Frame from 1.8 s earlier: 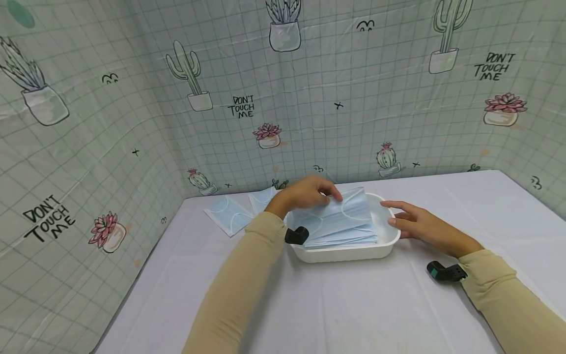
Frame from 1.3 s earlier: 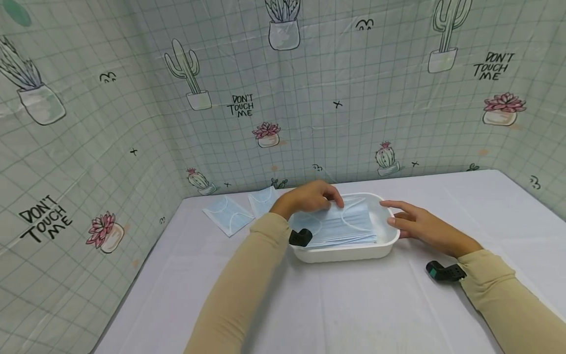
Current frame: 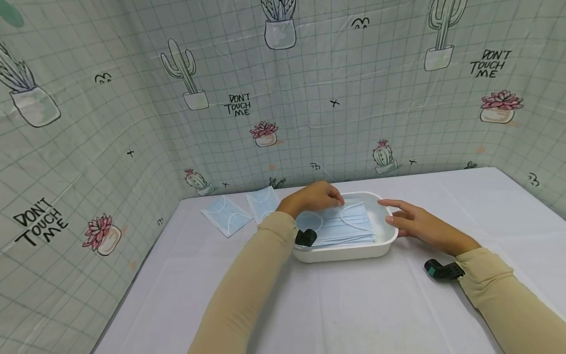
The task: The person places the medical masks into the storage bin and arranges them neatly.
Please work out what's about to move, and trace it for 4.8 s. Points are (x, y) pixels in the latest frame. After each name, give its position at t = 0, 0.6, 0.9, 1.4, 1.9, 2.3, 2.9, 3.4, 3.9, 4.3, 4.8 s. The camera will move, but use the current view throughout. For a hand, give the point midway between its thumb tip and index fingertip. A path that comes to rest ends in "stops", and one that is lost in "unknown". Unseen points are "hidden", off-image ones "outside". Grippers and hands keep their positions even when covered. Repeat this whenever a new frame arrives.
left hand: (343, 204) (343, 200) (336, 199) (305, 187) (272, 191) (257, 198) (230, 200) (219, 209) (214, 214) stops

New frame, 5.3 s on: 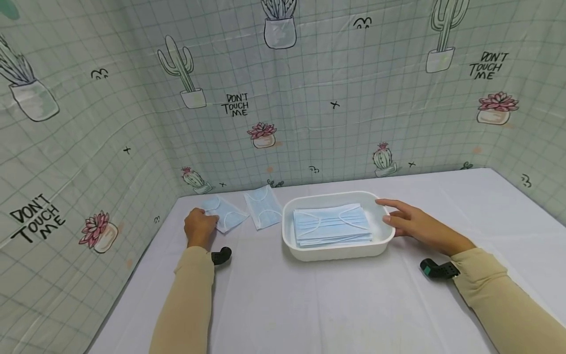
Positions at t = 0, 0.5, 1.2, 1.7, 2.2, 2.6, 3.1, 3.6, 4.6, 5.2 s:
light blue medical mask: (225, 213) (225, 214) (224, 215) (222, 218) (220, 219) (221, 220) (218, 219) (217, 217) (225, 209) (237, 208)
left hand: (213, 215) (210, 220) (209, 220) (207, 221) (207, 217) (211, 216) (209, 211) (205, 209) (220, 200) (235, 201)

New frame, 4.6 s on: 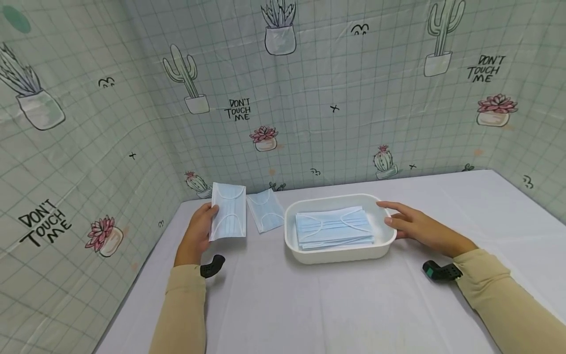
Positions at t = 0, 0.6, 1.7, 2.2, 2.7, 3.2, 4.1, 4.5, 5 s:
light blue medical mask: (228, 210) (239, 210) (256, 206) (270, 205) (284, 202) (295, 198) (319, 202) (326, 211) (332, 223)
left hand: (223, 203) (237, 204) (253, 198) (265, 197) (280, 194) (291, 193) (316, 195) (321, 205) (327, 216)

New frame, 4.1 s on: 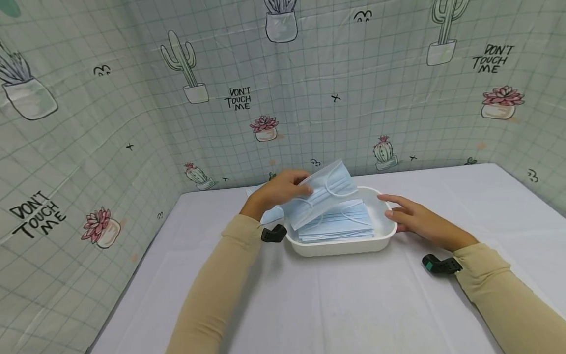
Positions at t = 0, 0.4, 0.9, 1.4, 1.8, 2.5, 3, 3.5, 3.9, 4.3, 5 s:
light blue medical mask: (319, 195) (326, 204) (332, 217) stops
left hand: (316, 188) (321, 198) (327, 210) (332, 205) (332, 201) (331, 198) (333, 196) (335, 196) (333, 188) (317, 183) (280, 183)

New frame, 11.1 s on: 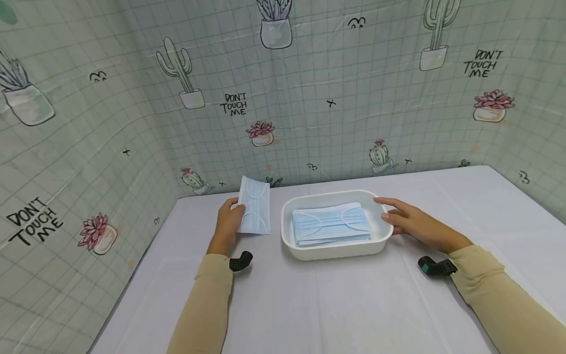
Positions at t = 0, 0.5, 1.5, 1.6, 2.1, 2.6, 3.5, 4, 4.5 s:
light blue medical mask: (254, 206) (253, 206) (254, 203) (254, 203) (257, 200) (261, 195) (279, 198) (292, 198) (306, 199)
left hand: (246, 202) (247, 201) (251, 197) (250, 197) (251, 193) (257, 189) (276, 190) (289, 190) (306, 187)

